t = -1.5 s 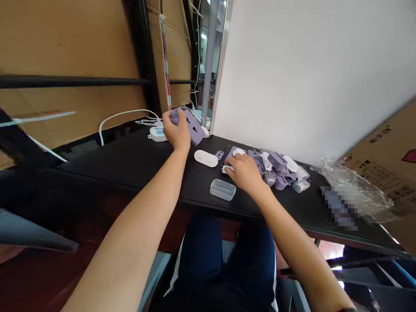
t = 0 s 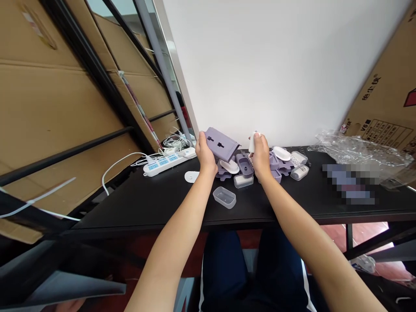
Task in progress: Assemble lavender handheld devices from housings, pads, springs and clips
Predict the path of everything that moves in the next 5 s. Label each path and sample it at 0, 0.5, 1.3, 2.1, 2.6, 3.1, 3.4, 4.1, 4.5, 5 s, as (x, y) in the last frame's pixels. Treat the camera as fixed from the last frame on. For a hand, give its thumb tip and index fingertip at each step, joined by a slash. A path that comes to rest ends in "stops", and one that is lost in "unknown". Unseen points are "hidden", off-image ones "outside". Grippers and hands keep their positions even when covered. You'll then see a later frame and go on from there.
lavender slotted housing: (221, 144) (214, 143) (210, 145) (209, 144) (208, 144) (208, 143) (209, 143) (206, 143) (209, 142) (200, 140)
white insert block: (253, 142) (232, 151) (227, 152) (227, 154) (226, 154) (228, 151) (229, 151) (226, 151) (228, 151) (218, 143)
left hand: (200, 131)/(208, 136) (192, 134)/(201, 139) (188, 134)/(200, 138) (184, 132)/(201, 137) unknown
right hand: (259, 133)/(252, 141) (230, 146)/(234, 144) (228, 148)/(232, 144) (225, 150)/(227, 142) (223, 151)/(224, 142) (223, 152)/(230, 143) (225, 150)/(230, 141) (222, 152)/(226, 138) (223, 151)/(230, 133) (219, 161)/(220, 149)

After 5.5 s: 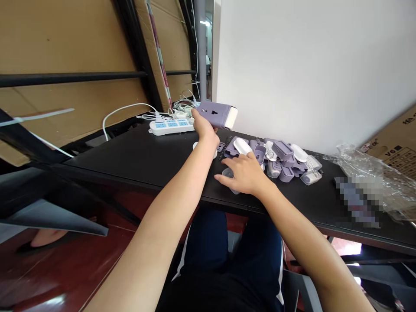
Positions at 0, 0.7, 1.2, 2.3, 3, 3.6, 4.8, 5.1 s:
lavender slotted housing: (213, 114) (222, 117) (226, 121) (231, 125) (232, 123) (239, 121) (191, 100) (210, 99)
white insert block: (231, 118) (237, 125) (238, 131) (242, 138) (246, 136) (252, 136) hidden hidden
clear plastic cap: (229, 177) (256, 144) (263, 134) (258, 137) (259, 137) (262, 135) (212, 114) (227, 112)
left hand: (191, 107)/(205, 110) (202, 106)/(212, 109) (212, 111)/(220, 113) (214, 110)/(224, 114) (213, 107)/(225, 110) (225, 105)/(234, 110) (191, 99)/(197, 99) (198, 98)/(214, 97)
right hand: (217, 176)/(224, 167) (263, 129)/(257, 127) (266, 128)/(275, 139) (250, 135)/(255, 127) (249, 136)/(256, 126) (255, 132)/(261, 125) (241, 149)/(242, 146) (238, 151)/(240, 144)

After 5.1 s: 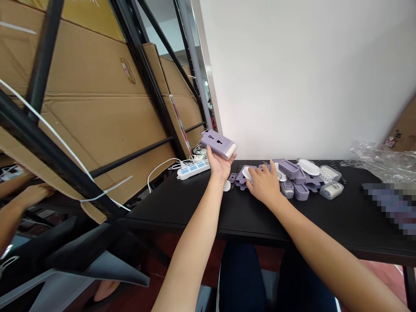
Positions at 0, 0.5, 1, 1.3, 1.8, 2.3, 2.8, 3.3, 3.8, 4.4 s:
lavender slotted housing: (217, 143) (225, 147) (226, 148) (240, 152) (250, 154) (249, 155) (252, 156) (254, 151) (260, 155) (260, 155)
clear plastic cap: (231, 150) (236, 158) (235, 160) (249, 166) hidden hidden hidden hidden hidden hidden
white oval brush pad: (247, 172) (247, 174) (252, 168) (262, 152) (266, 150) (265, 148) (266, 147) (268, 148) (277, 148) (279, 148)
left hand: (208, 145)/(220, 140) (215, 146)/(229, 144) (216, 145)/(231, 145) (234, 145)/(247, 147) (249, 150)/(256, 149) (248, 150)/(255, 149) (252, 153)/(257, 150) (258, 157)/(253, 147) (266, 169)/(253, 146) (265, 169)/(252, 146)
right hand: (249, 178)/(250, 171) (247, 181)/(248, 169) (254, 170)/(251, 163) (262, 159)/(264, 150) (262, 158)/(262, 147) (261, 159)/(262, 145) (261, 158)/(265, 144) (265, 157)/(267, 145) (276, 149)/(265, 149) (275, 149)/(266, 150)

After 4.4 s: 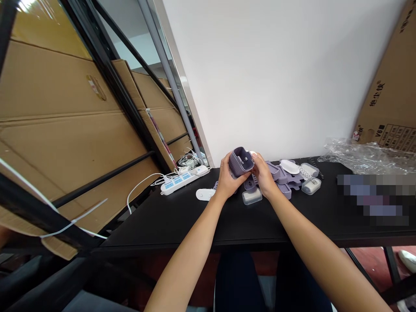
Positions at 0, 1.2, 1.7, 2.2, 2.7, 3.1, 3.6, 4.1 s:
lavender slotted housing: (240, 161) (240, 163) (241, 164) (241, 164) (217, 155) (192, 166) (180, 170) (183, 168)
clear plastic cap: hidden hidden hidden hidden hidden (207, 167) (197, 168) (198, 167)
white oval brush pad: (252, 154) (251, 156) (252, 157) (252, 158) (227, 148) (194, 158) (179, 161) (183, 158)
left hand: (248, 174)/(233, 152) (248, 175)/(231, 153) (248, 176)/(232, 154) (248, 177)/(232, 153) (224, 159)/(216, 150) (181, 163)/(197, 159) (168, 170)/(187, 160) (171, 168)/(191, 159)
right hand: (253, 154)/(245, 156) (250, 154)/(240, 152) (249, 155)/(240, 154) (249, 155)/(240, 156) (247, 156)/(243, 151) (231, 181)/(228, 176) (218, 199)/(216, 195) (224, 195)/(223, 193)

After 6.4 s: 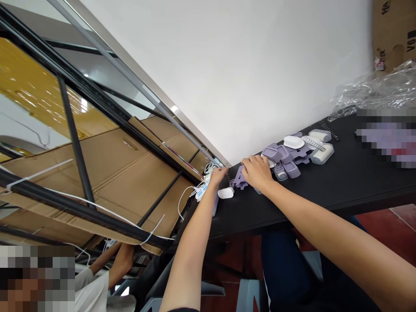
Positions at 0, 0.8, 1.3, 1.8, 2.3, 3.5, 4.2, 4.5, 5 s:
metal coil spring: hidden (238, 152) (236, 157) (236, 163) (238, 163) (242, 160) stops
left hand: (229, 163)/(229, 166) (234, 175)/(231, 176) (232, 181)/(233, 177) (229, 157)/(228, 157) (229, 161)/(227, 163) (232, 163)/(234, 155) (235, 163)/(234, 155) (236, 163)/(235, 156) (235, 163)/(235, 160)
right hand: (245, 166)/(244, 165) (246, 161)/(241, 149) (245, 165)/(238, 151) (236, 168)/(237, 159) (236, 166)/(239, 161) (240, 164)/(242, 159) (241, 162)/(243, 159) stops

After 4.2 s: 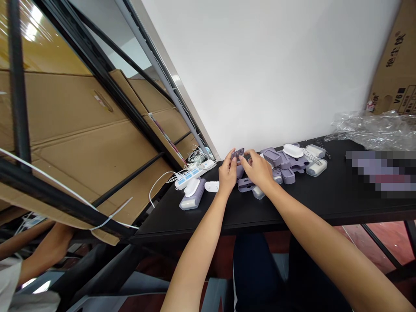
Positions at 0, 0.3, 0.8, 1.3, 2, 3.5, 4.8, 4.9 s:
metal coil spring: (242, 156) (244, 156) (242, 158) (246, 157) (242, 158) (238, 144) (246, 154) (246, 154)
small lavender clip: (237, 153) (238, 154) (235, 158) (230, 155) (232, 156) (224, 161) (230, 162) (230, 162)
left hand: (235, 158)/(235, 149) (236, 158)/(235, 151) (235, 158)/(234, 155) (231, 155)/(228, 152) (233, 155)/(230, 152) (223, 155)/(225, 159) (224, 153)/(230, 157) (224, 153)/(230, 157)
right hand: (241, 158)/(243, 156) (242, 157)/(244, 156) (240, 160)/(243, 159) (246, 150)/(238, 157) (245, 163)/(240, 151) (249, 148)/(247, 156) (251, 150)/(254, 146) (251, 149)/(255, 146)

